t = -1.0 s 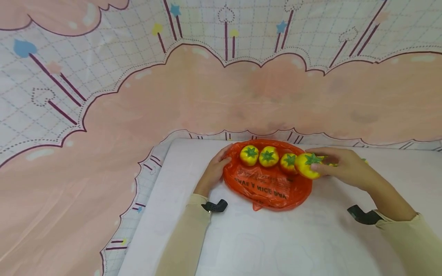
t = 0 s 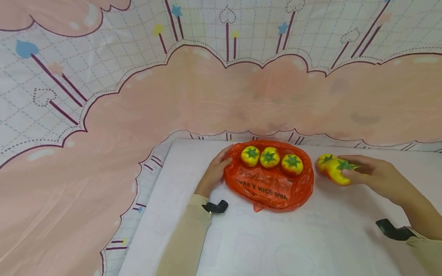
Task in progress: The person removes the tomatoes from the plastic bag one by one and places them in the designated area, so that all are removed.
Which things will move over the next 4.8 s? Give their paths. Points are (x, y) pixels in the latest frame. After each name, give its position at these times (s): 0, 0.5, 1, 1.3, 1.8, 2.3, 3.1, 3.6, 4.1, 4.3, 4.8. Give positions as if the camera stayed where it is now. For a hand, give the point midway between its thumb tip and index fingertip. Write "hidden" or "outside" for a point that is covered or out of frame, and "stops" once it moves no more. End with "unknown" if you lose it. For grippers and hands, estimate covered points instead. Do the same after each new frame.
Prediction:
yellow-red tomato: (340, 172) (356, 165) (371, 164) (381, 164) (391, 166) (395, 171) (385, 175) stops
right hand: (335, 165) (354, 158) (370, 154) (379, 155) (390, 156) (397, 160) (386, 166) (385, 166) (384, 166) (386, 167) (395, 162)

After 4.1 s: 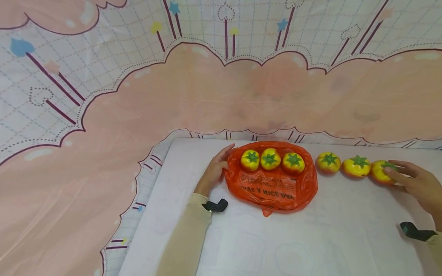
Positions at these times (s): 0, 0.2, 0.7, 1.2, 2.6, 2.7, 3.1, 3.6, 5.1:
right hand: (385, 165) (387, 166) (396, 160) (379, 146) (305, 154) (303, 154) (295, 152) (289, 151) (283, 157)

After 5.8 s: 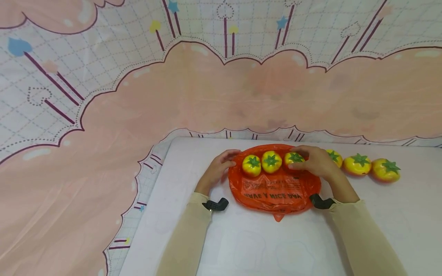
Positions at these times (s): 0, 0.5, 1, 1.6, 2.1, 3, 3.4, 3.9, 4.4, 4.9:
yellow-red tomato: (295, 163) (295, 162) (296, 162) (300, 163) (307, 164) (319, 168) (325, 171) (331, 174) (342, 177) (355, 179)
right hand: (284, 158) (284, 158) (286, 157) (290, 159) (296, 161) (308, 165) (314, 165) (321, 169) (333, 172) (346, 174)

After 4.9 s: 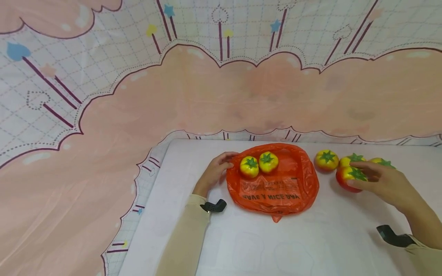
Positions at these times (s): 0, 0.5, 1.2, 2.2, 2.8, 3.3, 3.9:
yellow-red tomato: (351, 179) (367, 183) (384, 190) (391, 194) stops
right hand: (342, 174) (362, 176) (379, 182) (388, 185) (390, 184) (389, 184) (393, 184)

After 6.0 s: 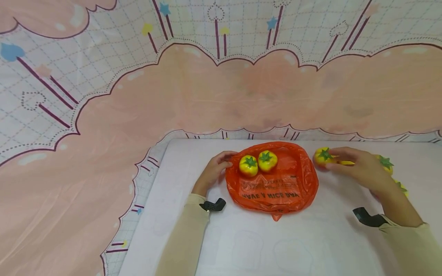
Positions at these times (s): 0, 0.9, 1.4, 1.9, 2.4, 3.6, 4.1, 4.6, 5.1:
right hand: (321, 159) (300, 155) (287, 155) (278, 156) (272, 155) (262, 154) (260, 155) stops

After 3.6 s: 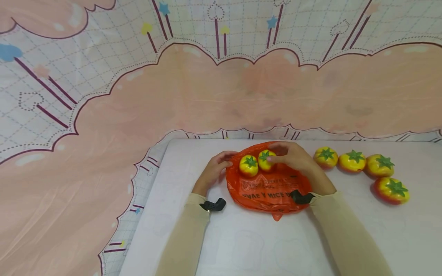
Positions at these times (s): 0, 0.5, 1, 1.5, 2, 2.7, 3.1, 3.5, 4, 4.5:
yellow-red tomato: (267, 160) (267, 160) (267, 161) (267, 161) (267, 161) (268, 161) (270, 158) (274, 157) (281, 157) (288, 158)
right hand: (262, 154) (260, 155) (259, 157) (259, 158) (259, 158) (260, 156) (262, 155) (266, 154) (273, 152) (279, 154)

